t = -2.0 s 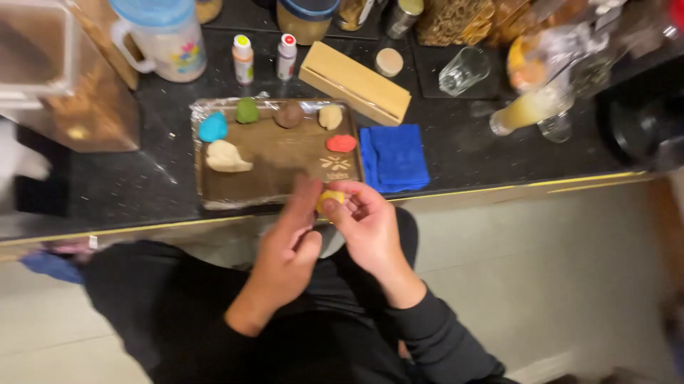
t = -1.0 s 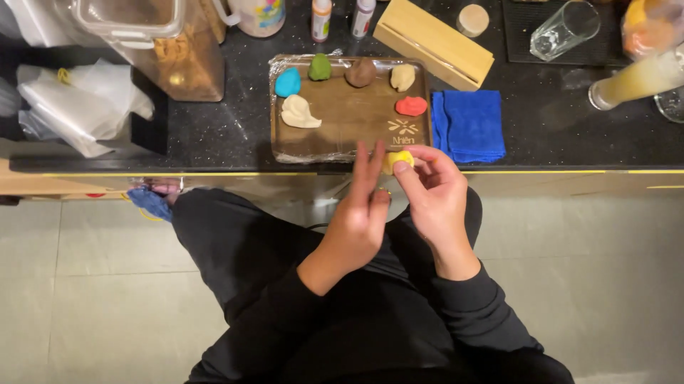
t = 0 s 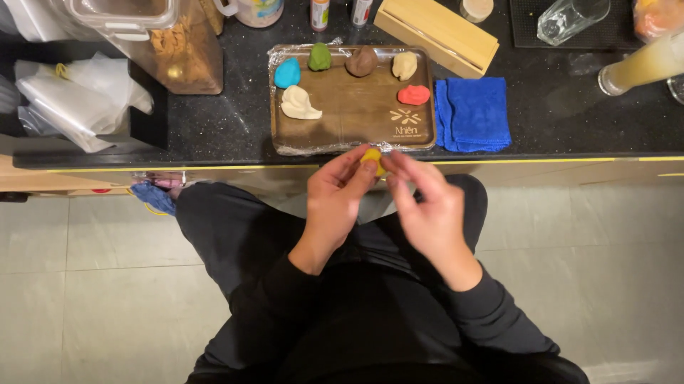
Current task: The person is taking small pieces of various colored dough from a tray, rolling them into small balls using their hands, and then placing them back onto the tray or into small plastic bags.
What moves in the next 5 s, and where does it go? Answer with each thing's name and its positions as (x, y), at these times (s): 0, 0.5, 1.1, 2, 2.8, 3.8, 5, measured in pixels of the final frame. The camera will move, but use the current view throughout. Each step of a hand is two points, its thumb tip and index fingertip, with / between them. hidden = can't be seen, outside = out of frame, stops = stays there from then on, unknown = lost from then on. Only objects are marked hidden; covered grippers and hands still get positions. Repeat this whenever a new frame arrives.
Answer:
yellow dough piece: (373, 159) (394, 158) (382, 161) (380, 169) (375, 165) (389, 155) (389, 167)
left hand: (372, 163)/(367, 145) (381, 175)/(385, 152) (380, 171)/(373, 148) (371, 170)/(377, 152) (376, 181)/(368, 152) (391, 199)/(385, 139) (380, 178)/(378, 154)
right hand: (390, 176)/(391, 154) (395, 160)/(396, 151) (388, 169)/(387, 154) (382, 177)/(385, 151) (383, 165)/(379, 154) (391, 158)/(393, 151) (391, 167)/(407, 165)

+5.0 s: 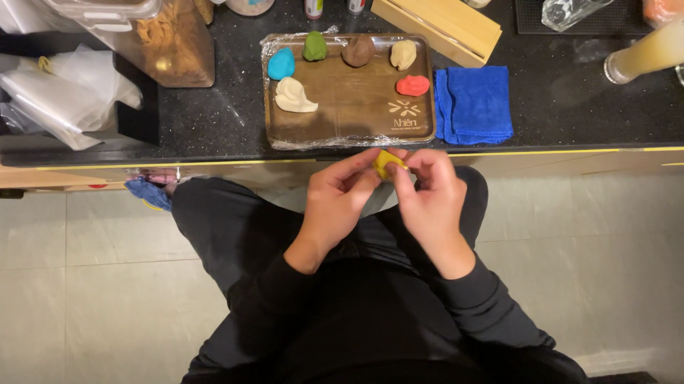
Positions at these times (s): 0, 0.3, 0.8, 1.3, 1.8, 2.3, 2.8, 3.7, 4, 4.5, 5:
yellow dough piece: (388, 162) (369, 170) (370, 155) (380, 163) (377, 174) (380, 162) (380, 161) (358, 165) (372, 164) (373, 165) (357, 160)
left hand: (379, 173)/(376, 149) (371, 170)/(362, 151) (383, 167)/(370, 139) (369, 170)/(378, 152) (375, 176)/(379, 156) (370, 158)/(372, 146) (373, 177)/(368, 135) (358, 155)/(359, 145) (370, 153)/(378, 139) (345, 148)/(379, 141) (353, 155)/(352, 133)
right hand: (390, 162)/(406, 160) (376, 180)/(375, 160) (386, 178)/(377, 156) (376, 171)/(384, 158) (387, 175)/(387, 160) (397, 162)/(388, 151) (383, 164)/(390, 149) (370, 182)/(366, 164) (378, 166)/(383, 152) (361, 177)/(372, 144) (387, 163)/(387, 139)

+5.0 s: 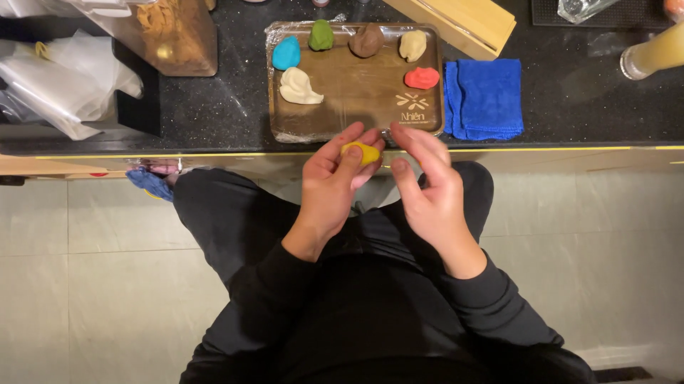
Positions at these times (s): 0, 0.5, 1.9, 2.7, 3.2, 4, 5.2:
yellow dough piece: (362, 154) (393, 151) (375, 158) (408, 146) (391, 153) (388, 156) (395, 148)
left hand: (359, 148)/(358, 126) (379, 172)/(386, 131) (367, 155)/(364, 136) (392, 170)/(366, 122) (384, 172)/(382, 134) (376, 157)/(384, 137) (377, 185)/(367, 130)
right hand: (395, 158)/(395, 133) (394, 148)/(390, 134) (378, 175)/(395, 129) (413, 141)/(415, 125) (386, 161)/(418, 128) (384, 156)/(384, 145) (405, 143)/(399, 130)

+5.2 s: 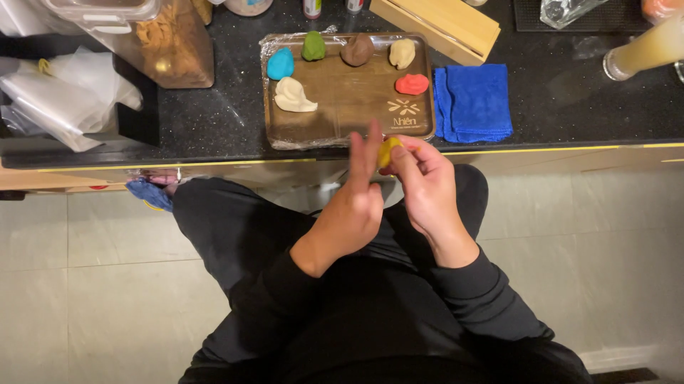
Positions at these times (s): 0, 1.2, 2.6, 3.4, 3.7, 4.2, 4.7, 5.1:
yellow dough piece: (387, 151) (392, 120) (370, 84) stops
large cream dough lump: (293, 96) (293, 96) (294, 102) (338, 128) (354, 140) (359, 150) (359, 157) (338, 145)
left hand: (372, 188)/(359, 135) (318, 159)/(326, 140) (297, 119)/(287, 92) (340, 137)/(329, 109) (357, 147)/(348, 119) (359, 153)/(354, 126) (365, 154)/(365, 137) (346, 150)/(342, 125)
right hand: (398, 147)/(392, 134) (388, 122)/(385, 115) (473, 129)/(434, 119) (367, 161)/(378, 119) (357, 154)/(363, 117) (396, 137)/(378, 123) (371, 165)/(370, 142) (419, 114)/(416, 109)

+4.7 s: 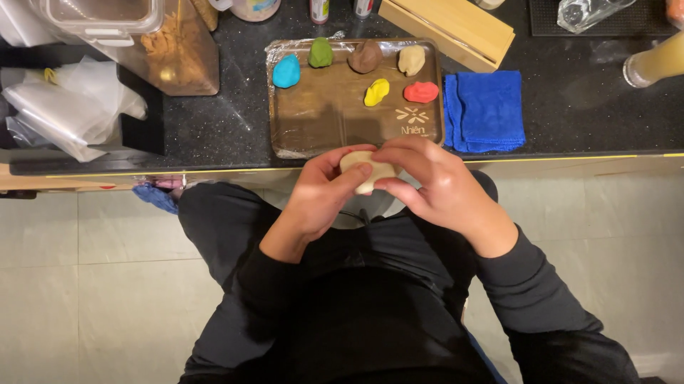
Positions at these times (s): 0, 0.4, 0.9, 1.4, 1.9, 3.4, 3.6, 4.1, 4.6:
large cream dough lump: (364, 170) (343, 156) (305, 108) (298, 107) (293, 104) stops
small cream dough ball: hidden (425, 132) (430, 131) (413, 141) hidden hidden hidden (335, 208) (314, 223)
left hand: (370, 166)/(371, 147) (351, 161)/(347, 135) (312, 119)/(307, 92) (305, 118)/(298, 99) (370, 161)/(381, 161) (316, 210)/(339, 134) (316, 234)/(299, 164) (338, 185)/(345, 187) (314, 202)/(319, 206)
right hand: (376, 180)/(375, 157) (427, 126)/(424, 120) (439, 118)/(420, 114) (419, 124)/(399, 123) (386, 146)/(371, 126) (302, 228)/(306, 144) (329, 179)/(348, 97) (480, 33)/(487, 20) (480, 25)/(478, 24)

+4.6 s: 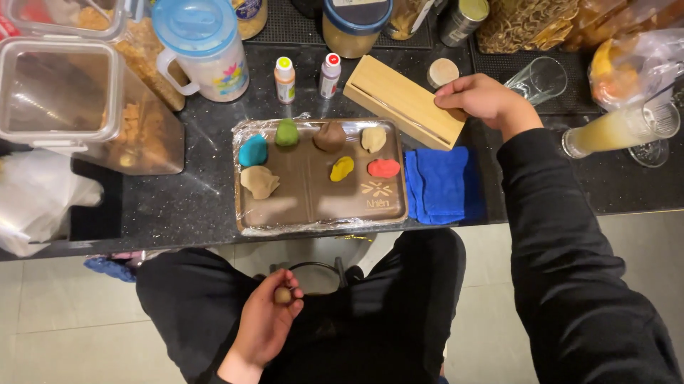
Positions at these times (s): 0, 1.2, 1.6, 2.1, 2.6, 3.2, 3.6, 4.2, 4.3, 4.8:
small cream dough ball: (282, 295) (289, 292) (288, 293) (292, 292) (294, 292) (312, 265) (335, 264) hidden hidden hidden
wooden box lid: (409, 97) (438, 63) (473, 72) (471, 86) (477, 96) stops
folded blue cloth: (441, 185) (441, 185) (441, 185) (441, 185) (441, 185) (453, 189) (541, 196) stops
left hand: (283, 272)/(288, 276) (290, 270)/(295, 275) (288, 271)/(293, 274) (291, 272)/(297, 275) (292, 277)/(300, 271) (314, 269)/(315, 247) (339, 263)/(346, 244) (258, 248)/(318, 211) (246, 249)/(265, 259) (301, 257)/(325, 255)
right hand: (436, 103)/(435, 102) (475, 76)/(471, 78) (521, 81)/(513, 84) (469, 94)/(467, 93) (435, 129)/(430, 115) (443, 219)/(449, 203) (502, 204)/(502, 182) (278, 301)/(285, 216) outside/(233, 319) (299, 317)/(292, 245)

